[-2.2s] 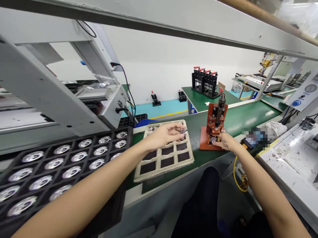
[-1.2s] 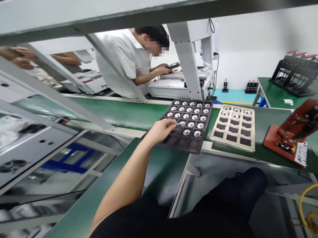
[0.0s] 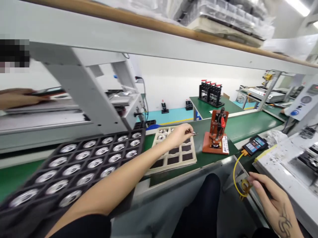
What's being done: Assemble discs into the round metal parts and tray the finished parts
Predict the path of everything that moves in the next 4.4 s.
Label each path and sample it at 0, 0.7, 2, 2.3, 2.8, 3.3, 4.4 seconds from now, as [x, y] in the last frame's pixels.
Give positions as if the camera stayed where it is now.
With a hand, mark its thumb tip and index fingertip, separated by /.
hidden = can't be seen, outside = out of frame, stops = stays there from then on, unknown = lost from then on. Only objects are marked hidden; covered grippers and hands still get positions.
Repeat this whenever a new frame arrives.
round metal watch case: [193, 133] [282, 180] [313, 158] [307, 157] outside stops
round metal watch case: hidden outside [316, 143] [295, 144] [294, 159] [284, 197] outside
left hand: [192, 135]/[192, 135] [292, 182]/[295, 186] [316, 151]/[314, 141] [293, 152]/[294, 143] [289, 169]/[289, 155] [275, 206]/[277, 193] outside
right hand: [253, 182]/[249, 175] [285, 184]/[285, 174] [311, 160]/outside [308, 158]/[310, 160] outside outside outside

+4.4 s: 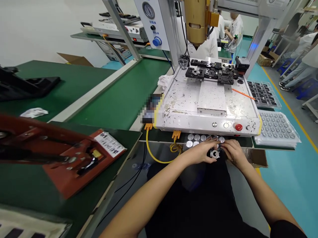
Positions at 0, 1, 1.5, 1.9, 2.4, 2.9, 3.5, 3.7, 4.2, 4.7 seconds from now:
round metal watch case: [215, 154] [198, 159] [185, 165] [181, 169] [182, 171] [184, 170] [184, 168] [179, 165] [163, 171] [140, 186]
small silver disc: hidden [215, 154] [209, 159] [205, 160] [191, 167] [192, 166] [191, 164] [187, 160] [175, 164] [161, 171]
left hand: [215, 162]/[217, 154] [206, 168]/[201, 151] [190, 162]/[196, 151] [186, 164]/[194, 153] [187, 168]/[195, 155] [189, 168]/[197, 154] [190, 170]/[194, 153] [186, 167]/[185, 146] [176, 168]/[176, 166] [159, 173]/[160, 170]
right hand: [224, 148]/[219, 147] [216, 152]/[218, 152] [210, 156]/[214, 161] [205, 157]/[211, 162] [194, 163]/[200, 167] [196, 162]/[201, 168] [193, 165]/[193, 160] [190, 163]/[191, 162] [175, 168]/[181, 163] [171, 175]/[153, 167]

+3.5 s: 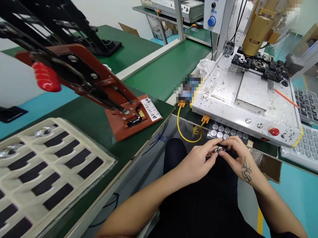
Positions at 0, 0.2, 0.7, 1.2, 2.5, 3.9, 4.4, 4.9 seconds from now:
round metal watch case: [134, 121] [134, 121] [134, 121] [134, 121] [127, 117] hidden hidden hidden
round metal watch case: [219, 150] [218, 145] [210, 144] [199, 145] [140, 108] [132, 121] stops
small silver disc: [219, 149] [218, 144] [210, 144] [199, 144] [141, 108] hidden hidden hidden
left hand: [219, 154]/[224, 140] [218, 150]/[218, 131] [213, 148]/[209, 146] [200, 146]/[198, 144] [135, 122]/[135, 118] unknown
right hand: [221, 151]/[221, 146] [221, 148]/[220, 148] [210, 147]/[213, 145] [203, 152]/[194, 139] [142, 115]/[142, 107] unknown

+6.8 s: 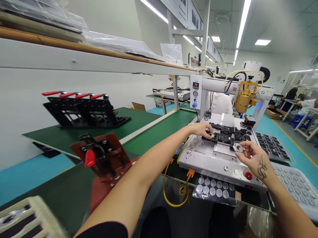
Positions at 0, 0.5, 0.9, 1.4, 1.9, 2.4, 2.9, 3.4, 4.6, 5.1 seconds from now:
round metal watch case: [209, 132] [202, 128] [189, 139] [185, 171] [220, 202] [222, 200] [224, 200] [209, 199] [200, 206] [201, 206]
round metal watch case: [238, 148] [212, 135] [211, 135] [214, 125] stops
small silver disc: hidden hidden hidden hidden hidden hidden [243, 205] [224, 199] [202, 207] [202, 207]
left hand: [211, 139]/[211, 135] [204, 133]/[204, 125] [191, 145]/[192, 135] [188, 179]/[187, 164] [221, 215]/[222, 200] [222, 211]/[224, 200] [225, 210]/[226, 198] [213, 210]/[210, 194] [199, 204]/[206, 193] [200, 205]/[207, 194]
right hand: [235, 152]/[239, 146] [210, 138]/[213, 136] [210, 135]/[212, 136] [256, 156]/[257, 154] [232, 194]/[229, 195] [229, 197]/[225, 192] [246, 211]/[244, 211] [223, 198]/[224, 197] [205, 204]/[209, 212] [207, 203]/[210, 212]

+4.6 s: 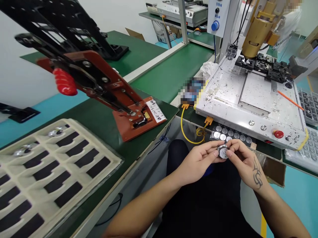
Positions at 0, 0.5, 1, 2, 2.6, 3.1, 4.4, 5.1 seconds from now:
round metal watch case: [223, 153] [224, 153] [222, 151] [212, 147] [201, 148] [174, 120] hidden [137, 123]
round metal watch case: [140, 122] [140, 122] [140, 122] [140, 122] [140, 122] [140, 122] [62, 142] outside
small silver disc: hidden hidden hidden hidden hidden hidden [73, 139] [11, 165]
small silver disc: [223, 153] [224, 153] [222, 150] [212, 147] [201, 148] [174, 120] hidden hidden
left hand: [223, 152]/[227, 142] [225, 153]/[229, 143] [225, 157]/[226, 145] [216, 152]/[213, 150] [201, 152]/[200, 147] [40, 35]/[30, 83] [81, 144]/[84, 136] [21, 174]/[27, 152]
right hand: [227, 151]/[230, 157] [229, 151]/[231, 157] [225, 151]/[230, 159] [214, 150]/[214, 148] [206, 153]/[196, 142] [172, 128]/[169, 113] unknown

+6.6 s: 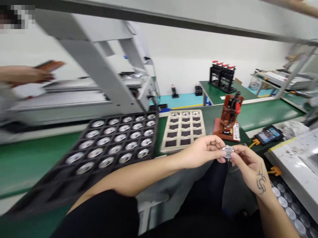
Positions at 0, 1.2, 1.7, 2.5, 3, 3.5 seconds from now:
round metal watch case: [228, 153] [64, 165] [50, 174] hidden hidden hidden
round metal watch case: [195, 114] [195, 114] [210, 123] [272, 162] outside outside
left hand: [232, 156]/[226, 151] [90, 161]/[87, 164] [199, 112]/[197, 109] [273, 162]/[275, 167] outside outside
right hand: [232, 154]/[230, 151] [235, 177]/[232, 173] [244, 190]/[240, 187] [274, 172]/[277, 155] outside outside

